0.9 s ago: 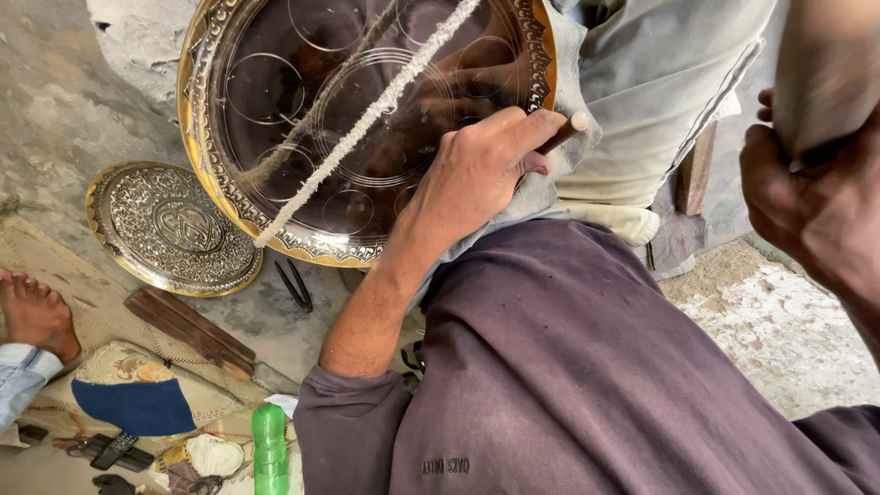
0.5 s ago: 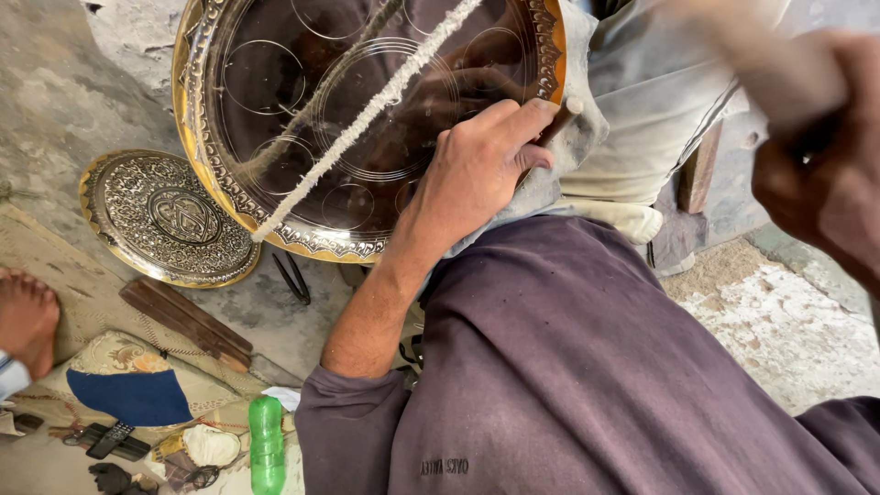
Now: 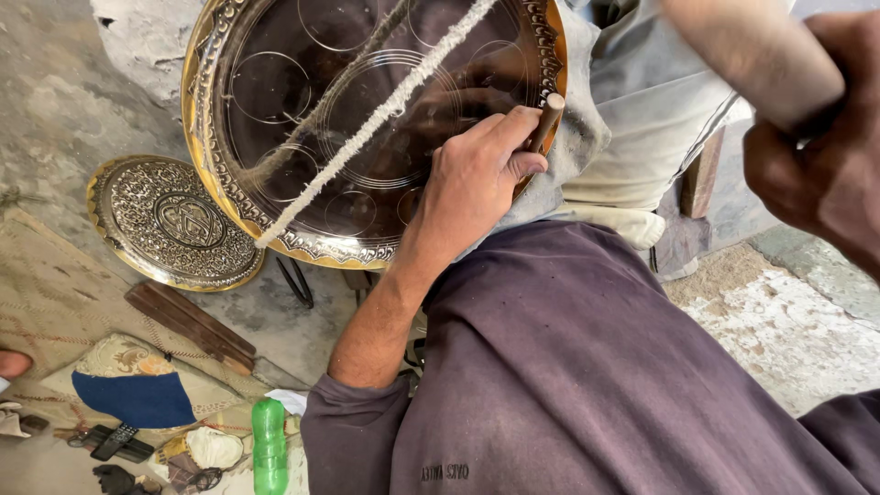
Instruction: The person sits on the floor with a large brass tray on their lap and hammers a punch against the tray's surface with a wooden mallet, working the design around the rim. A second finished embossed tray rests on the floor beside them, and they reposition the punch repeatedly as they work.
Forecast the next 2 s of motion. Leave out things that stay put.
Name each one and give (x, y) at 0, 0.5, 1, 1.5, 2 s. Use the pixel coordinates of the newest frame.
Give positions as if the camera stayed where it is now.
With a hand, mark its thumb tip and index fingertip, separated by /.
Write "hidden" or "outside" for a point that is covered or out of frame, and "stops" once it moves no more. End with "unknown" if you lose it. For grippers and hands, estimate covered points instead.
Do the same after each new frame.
wooden mallet stick: (777, 69) (757, 78) (701, 95) (714, 114) (750, 142)
small metal punch: (543, 129) (522, 128) (486, 130) (508, 145) (532, 161)
left hand: (552, 161)/(539, 122) (527, 150)/(512, 125) (513, 153)/(482, 144) (512, 157)/(492, 144) (534, 172)/(544, 138)
right hand: (784, 116)/(778, 51) (750, 83)/(744, 29) (716, 99)/(707, 48) (716, 120)/(703, 71) (749, 133)/(759, 97)

